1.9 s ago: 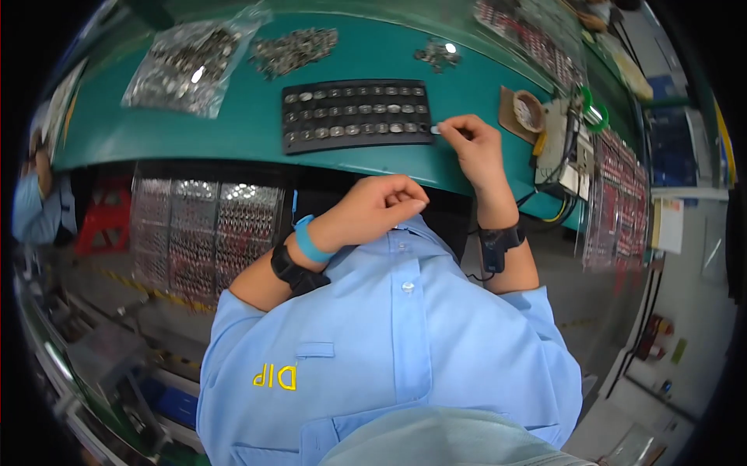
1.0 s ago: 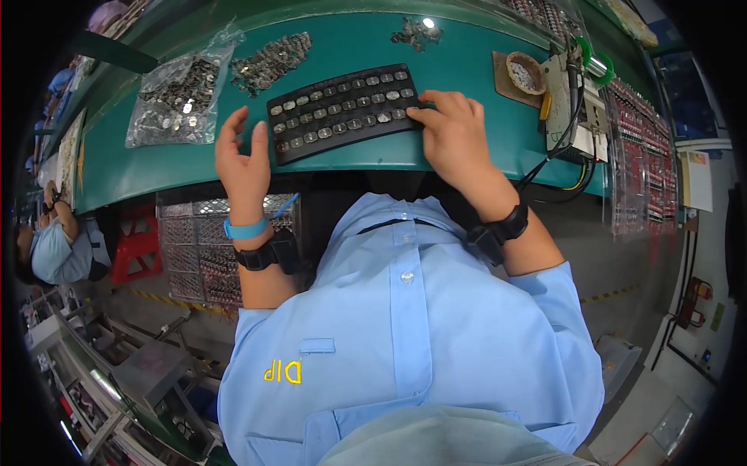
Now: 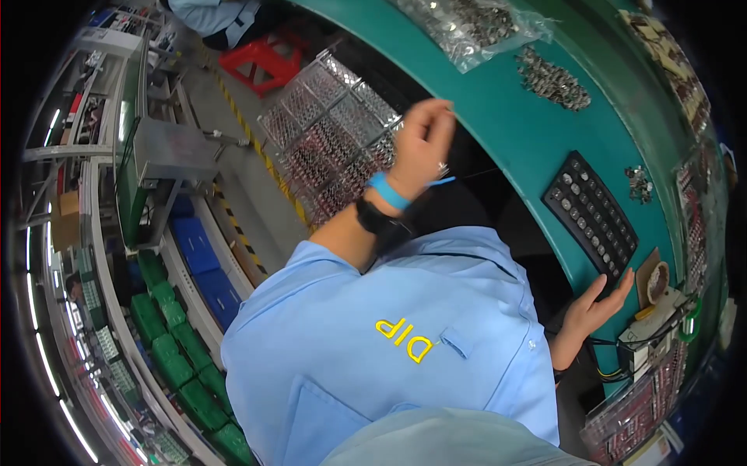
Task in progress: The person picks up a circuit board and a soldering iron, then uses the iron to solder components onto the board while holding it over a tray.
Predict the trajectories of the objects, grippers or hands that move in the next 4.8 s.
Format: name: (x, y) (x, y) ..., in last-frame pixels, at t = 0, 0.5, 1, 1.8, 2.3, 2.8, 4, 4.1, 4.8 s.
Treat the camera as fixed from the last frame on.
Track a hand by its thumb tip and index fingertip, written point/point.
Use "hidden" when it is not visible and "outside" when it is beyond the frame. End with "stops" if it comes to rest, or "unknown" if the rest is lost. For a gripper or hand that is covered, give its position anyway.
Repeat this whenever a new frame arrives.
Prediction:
circuit board strip with red wires: hidden hidden hidden (641, 391) (660, 375) (667, 331) (589, 214) (588, 215) (557, 188)
left hand: (446, 123)/(447, 106) (329, 158)/(326, 145) (293, 82)/(300, 67) (537, 116)/(523, 124) (536, 119)/(521, 126) (622, 226)/(610, 249) (559, 235)/(576, 196) (555, 234)/(572, 195) (553, 188)/(561, 174)
right hand: (606, 274)/(632, 267) (600, 266)/(621, 258) (614, 285)/(631, 271) (643, 398)/(640, 401) (657, 386)/(650, 391) (663, 364)/(673, 364) (499, 236)/(583, 169) (496, 236)/(579, 168) (629, 236)/(633, 215)

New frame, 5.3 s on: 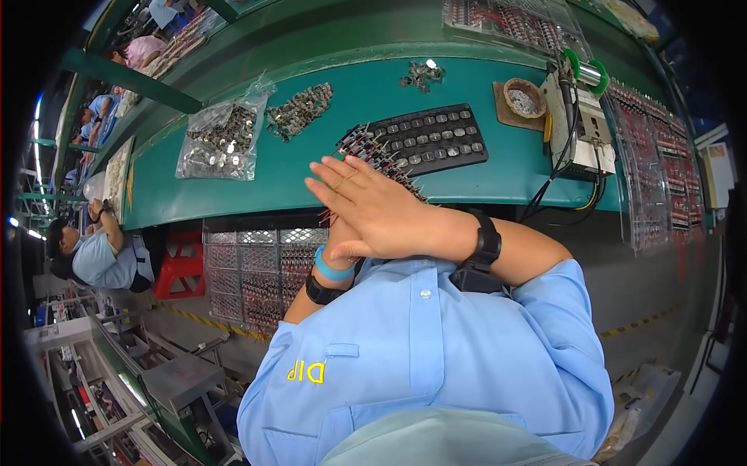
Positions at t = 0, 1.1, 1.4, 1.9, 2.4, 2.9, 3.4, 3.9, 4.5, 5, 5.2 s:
circuit board strip with red wires: (379, 163) (326, 184) (331, 190) (342, 187) (347, 198) (344, 194) stops
soldering iron: (568, 93) (564, 89) (566, 93) (515, 117) (424, 168) (416, 160) (407, 160) (403, 160) (402, 161) (400, 164) (397, 168)
left hand: (363, 175)/(365, 158) (292, 153)/(319, 147) (307, 151)/(326, 144) (324, 153)/(318, 134) (340, 167)/(329, 142) (341, 162)/(334, 136) stops
right hand: (332, 243)/(309, 184) (578, 113)/(553, 86) (579, 113)/(559, 84) (515, 112)/(511, 96) (414, 172)/(406, 150) (410, 168)/(394, 145) (397, 164)/(385, 144) (394, 165)/(381, 145) (393, 165)/(380, 146) (391, 165)/(379, 150) (389, 166)/(377, 152)

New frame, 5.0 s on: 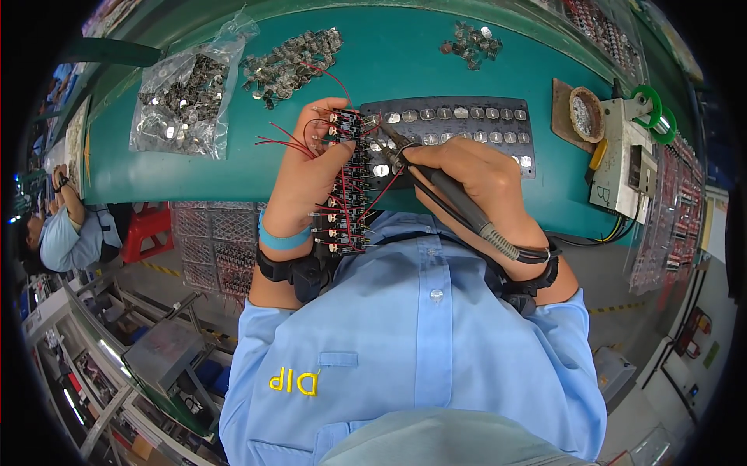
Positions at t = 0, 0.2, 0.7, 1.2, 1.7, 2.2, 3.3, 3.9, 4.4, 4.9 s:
circuit board strip with red wires: (348, 182) (347, 181) (346, 181) (346, 181) (346, 181) (341, 174) (367, 163) stops
soldering iron: (446, 188) (441, 192) (436, 193) (438, 191) (470, 180) (486, 179) (467, 191) (462, 188) (455, 195) (459, 190)
left hand: (353, 142)/(347, 102) (353, 142)/(347, 102) (353, 142)/(347, 103) (352, 141)/(347, 101) (352, 143)/(347, 101) (349, 133)/(339, 92) (370, 124)/(363, 84) stops
right hand: (426, 173)/(415, 155) (422, 173)/(412, 156) (419, 174)/(409, 158) (421, 172)/(412, 154) (451, 166)/(445, 139) (469, 171)/(469, 148) (452, 178)/(446, 160) (446, 174)/(439, 159) (441, 178)/(433, 161) (440, 175)/(433, 157)

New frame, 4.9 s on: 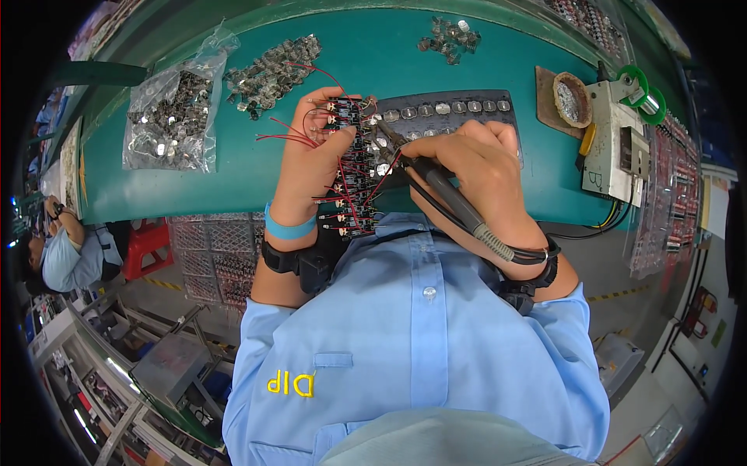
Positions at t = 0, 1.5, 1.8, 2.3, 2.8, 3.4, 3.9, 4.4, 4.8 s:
circuit board strip with red wires: (353, 167) (352, 166) (350, 159) (367, 150) stops
soldering iron: (444, 186) (530, 172) (523, 180) (482, 187) (468, 185) (463, 183) stops
left hand: (352, 129)/(342, 90) (352, 128)/(342, 90) (347, 118)/(334, 80) (366, 111)/(356, 74) stops
right hand: (424, 172)/(415, 155) (510, 164)/(513, 137) (502, 169)/(505, 143) (464, 177)/(458, 156) (450, 174)/(442, 156) (445, 171)/(437, 153) (436, 171)/(432, 155) stops

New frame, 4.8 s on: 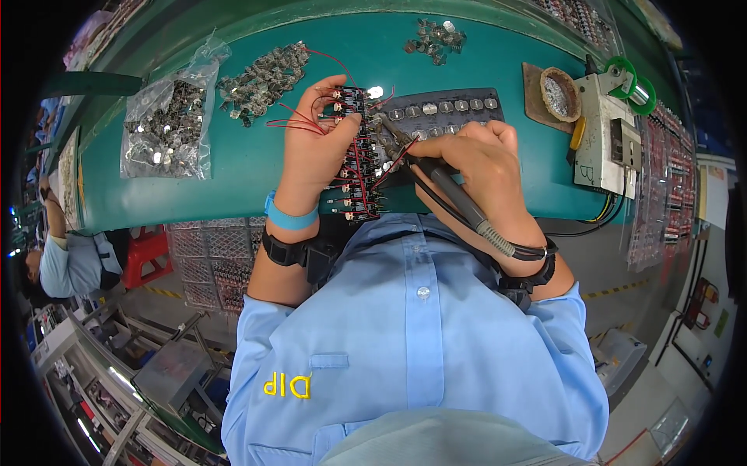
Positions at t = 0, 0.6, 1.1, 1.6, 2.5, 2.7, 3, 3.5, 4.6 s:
circuit board strip with red wires: (358, 154) (359, 154) (357, 153) (375, 143) stops
soldering iron: (446, 184) (470, 180) (564, 162) (524, 185) (471, 185) (469, 183) (463, 187) (461, 188) (492, 179)
left hand: (357, 116)/(345, 80) (358, 116)/(346, 80) (356, 116)/(345, 81) (371, 106)/(355, 69) (370, 104)/(349, 70) stops
right hand: (423, 172)/(418, 155) (445, 167)/(440, 145) (547, 150)/(553, 125) (507, 164)/(510, 138) (451, 173)/(445, 149) (448, 171)/(442, 147) (445, 172)/(438, 151) (443, 170)/(437, 151) (466, 165)/(461, 142)

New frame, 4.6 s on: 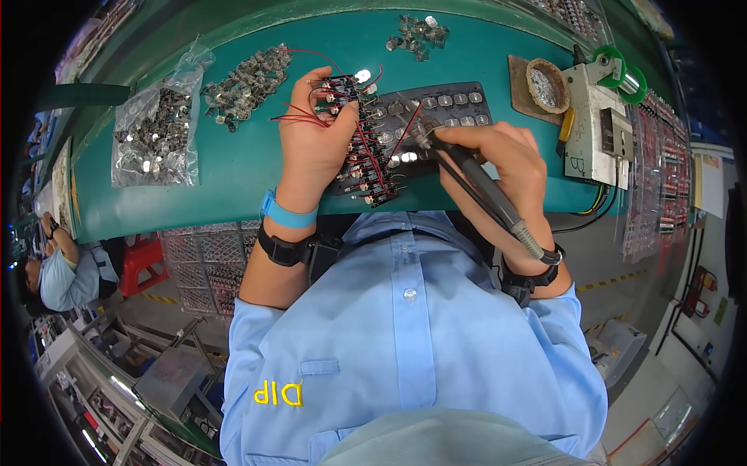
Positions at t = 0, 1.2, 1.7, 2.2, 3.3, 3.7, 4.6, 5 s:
circuit board strip with red wires: (363, 141) (362, 142) (363, 141) (361, 141) (354, 157) (381, 160) (367, 113) (366, 115)
soldering iron: (476, 175) (448, 183) (452, 180) (499, 182) (516, 184) (464, 141) (493, 176) (487, 177)
left hand: (354, 104)/(330, 71) (355, 104)/(330, 71) (355, 104)/(331, 71) (354, 103)/(330, 70) (356, 108)/(341, 70) (395, 107)/(386, 78) (365, 77)/(348, 44) (366, 78)/(350, 46)
right hand: (450, 162)/(443, 138) (425, 168)/(417, 148) (429, 167)/(423, 149) (479, 166)/(479, 142) (489, 157)/(492, 126) (439, 146)/(441, 140) (469, 175)/(479, 144) (462, 167)/(462, 143)

